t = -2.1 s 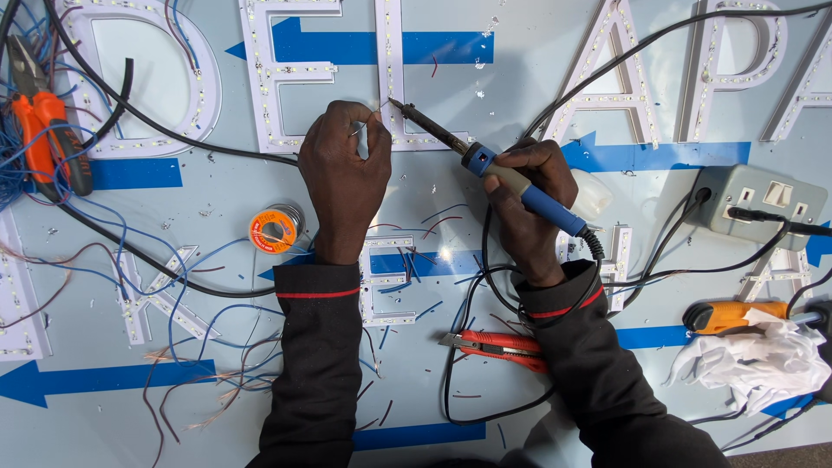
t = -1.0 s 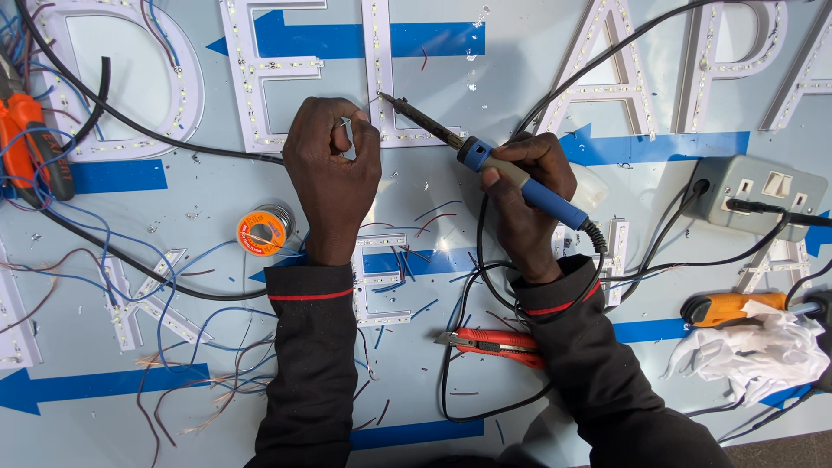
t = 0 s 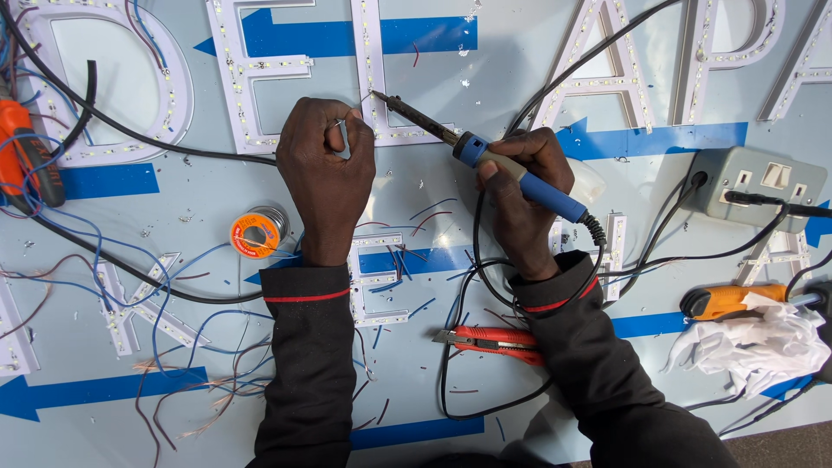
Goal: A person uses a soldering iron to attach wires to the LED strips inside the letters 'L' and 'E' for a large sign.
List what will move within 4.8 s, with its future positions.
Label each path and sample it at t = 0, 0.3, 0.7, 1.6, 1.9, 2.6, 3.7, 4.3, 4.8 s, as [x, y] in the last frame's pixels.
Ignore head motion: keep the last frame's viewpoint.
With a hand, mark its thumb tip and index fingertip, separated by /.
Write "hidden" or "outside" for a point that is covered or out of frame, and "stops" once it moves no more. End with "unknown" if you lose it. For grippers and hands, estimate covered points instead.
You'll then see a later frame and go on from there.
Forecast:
blue-handled soldering iron: [471, 149] [469, 150] [471, 150] [468, 147] [469, 149] [470, 149] [478, 147] [660, 276] [523, 291]
short thin silvery wire: [361, 100] [362, 100] [361, 100] [361, 99] [361, 99] [363, 99] [363, 98] [346, 204] [371, 222]
left hand: [348, 115]/[355, 122] [348, 114]/[355, 123] [348, 115]/[354, 125] [349, 112]/[355, 123] [349, 111]/[355, 121] [351, 109]/[358, 116] [351, 109]/[356, 116] [327, 217]/[338, 205] [354, 218]/[364, 211]
right hand: [491, 159]/[497, 150] [491, 160]/[496, 150] [492, 161]/[497, 152] [488, 158]/[493, 149] [489, 157]/[494, 150] [489, 161]/[494, 152] [502, 160]/[506, 150] [662, 346]/[689, 301] [526, 322]/[533, 300]

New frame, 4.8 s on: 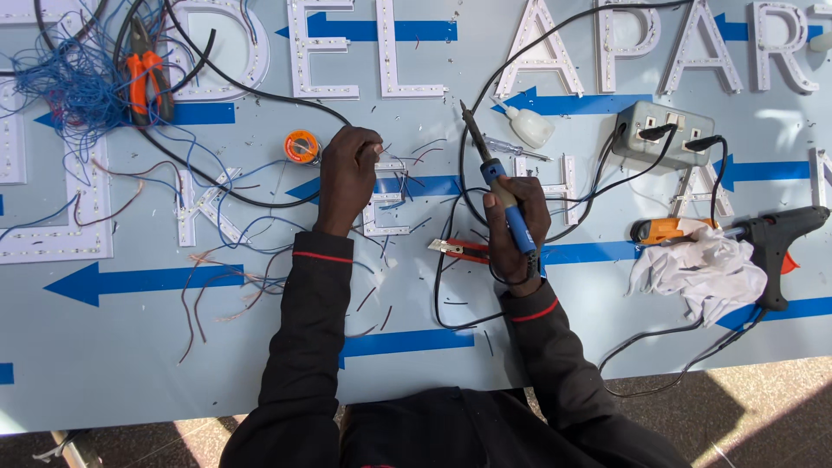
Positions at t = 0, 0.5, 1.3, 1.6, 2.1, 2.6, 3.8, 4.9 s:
blue-handled soldering iron: [493, 172] [471, 219] [453, 242] [460, 248] [466, 217] [480, 162] [468, 176] [459, 172]
short thin silvery wire: [385, 147] [258, 231] hidden hidden hidden hidden hidden hidden
short blue wire: hidden hidden hidden [315, 273] [241, 181] [381, 129] [381, 134] [373, 131]
left hand: [373, 142]/[380, 138] [244, 237]/[255, 231] [309, 255]/[313, 255] [298, 289]/[315, 284] [235, 192]/[240, 185] [373, 133]/[380, 125] [383, 136]/[382, 128] [376, 130]/[379, 124]
right hand: [497, 193]/[501, 182] [482, 246]/[486, 226] [455, 274]/[454, 247] [463, 280]/[460, 255] [468, 247]/[471, 225] [490, 179]/[495, 163] [480, 193]/[482, 181] [469, 193]/[474, 177]

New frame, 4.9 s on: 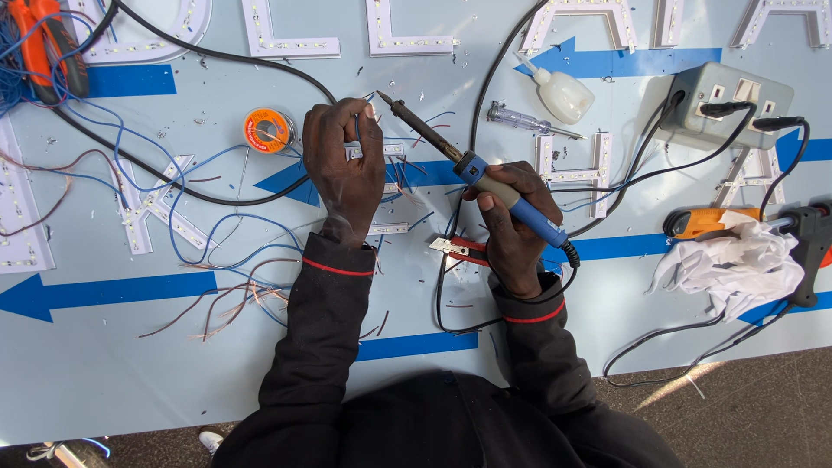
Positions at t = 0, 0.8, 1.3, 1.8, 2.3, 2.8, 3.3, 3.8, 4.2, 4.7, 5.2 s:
blue-handled soldering iron: [472, 168] [467, 166] [465, 164] [462, 163] [468, 163] [594, 108] [553, 35] [484, 63] [473, 62] [470, 67] [471, 70]
short blue wire: [359, 110] [355, 109] [354, 108] [352, 108] [352, 107] [304, 25] outside outside stops
left hand: [363, 109]/[367, 101] [361, 108]/[364, 97] [360, 107]/[361, 93] [359, 106]/[362, 104] [355, 105]/[357, 101] [295, 30]/[293, 38] outside outside outside outside outside
right hand: [485, 198]/[490, 173] [481, 193]/[487, 171] [480, 190]/[486, 169] [475, 195]/[480, 168] [481, 194]/[487, 167] [622, 148]/[629, 119] [585, 55]/[581, 37] [504, 83]/[504, 72] [488, 85]/[494, 73] [481, 93]/[490, 76] [485, 95]/[492, 79]

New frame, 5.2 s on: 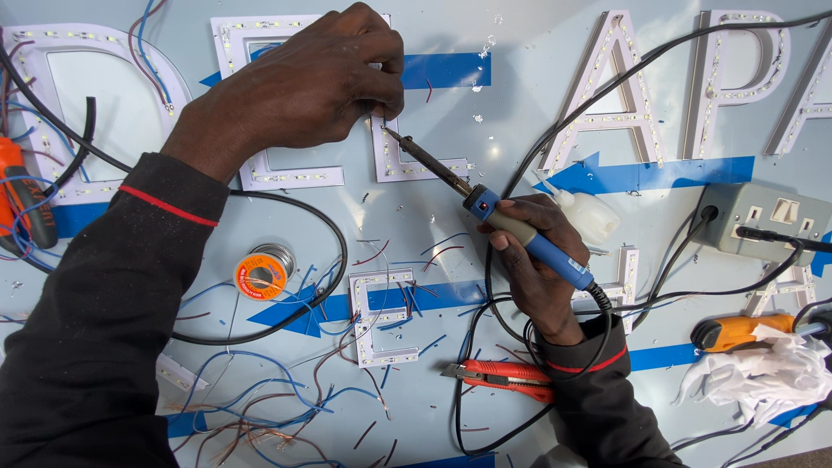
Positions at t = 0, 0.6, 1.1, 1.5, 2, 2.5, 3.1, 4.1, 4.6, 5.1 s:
blue-handled soldering iron: [482, 204] [486, 205] [490, 209] [562, 219] [565, 276] [419, 385] [439, 395] [436, 306] [425, 320] [426, 315]
short blue wire: [381, 112] [381, 111] [378, 107] [378, 92] [367, 84] stops
short reddish-brown wire: hidden hidden hidden hidden hidden hidden hidden [320, 192] [322, 214] [323, 217]
left hand: [365, 96]/[379, 117] [366, 99]/[380, 115] [381, 104]/[381, 108] [366, 96]/[388, 58] [224, 303]/[216, 283] [239, 444]/[253, 453] [325, 347]/[325, 338] [299, 194]/[315, 192] [313, 214]/[323, 218] [313, 219]/[322, 223]
right hand: [499, 234]/[506, 214] [503, 239]/[510, 213] [509, 237]/[516, 218] [567, 267]/[579, 235] [569, 318]/[573, 284] [425, 424]/[425, 389] [443, 429]/[445, 399] [442, 346]/[445, 318] [439, 358]/[432, 328] [441, 350]/[433, 323]

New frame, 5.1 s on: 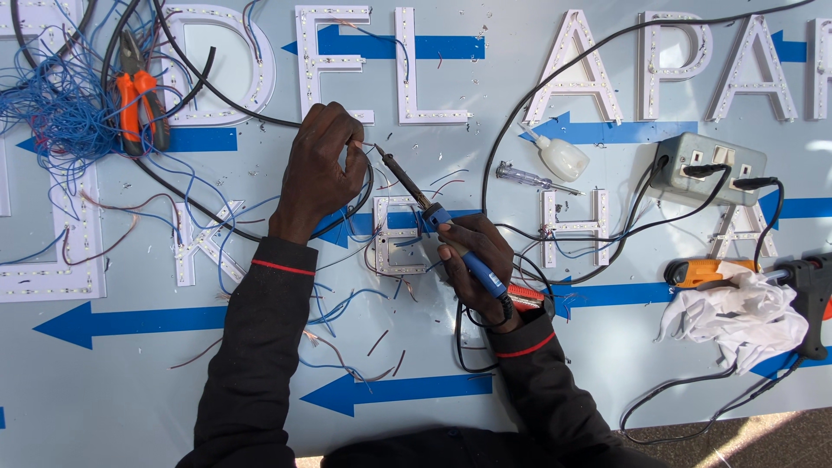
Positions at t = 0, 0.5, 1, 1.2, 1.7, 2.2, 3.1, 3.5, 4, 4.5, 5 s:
blue-handled soldering iron: [437, 217] [437, 217] [435, 217] [433, 217] [439, 218] [435, 217] [434, 216] [434, 216] [444, 210] [521, 193] [502, 123]
short reddish-brown wire: [363, 144] [362, 147] [362, 146] [362, 148] [363, 148] [363, 146] [363, 147] [363, 147] [360, 143] [366, 134] [386, 176]
left hand: [356, 147]/[362, 148] [356, 147]/[363, 149] [355, 149]/[362, 150] [356, 149]/[361, 150] [356, 149]/[363, 151] [356, 147]/[364, 150] [357, 148]/[360, 145] [358, 148]/[359, 145] [355, 144]/[356, 142] [357, 135]/[364, 137] [375, 182]/[382, 176]
right hand: [448, 247]/[442, 225] [448, 247]/[442, 225] [448, 248]/[441, 225] [445, 247]/[438, 224] [451, 248]/[445, 226] [447, 247]/[441, 225] [441, 246]/[442, 227] [441, 247]/[443, 226] [451, 241]/[453, 222] [525, 238]/[522, 208] [487, 158]/[477, 139]

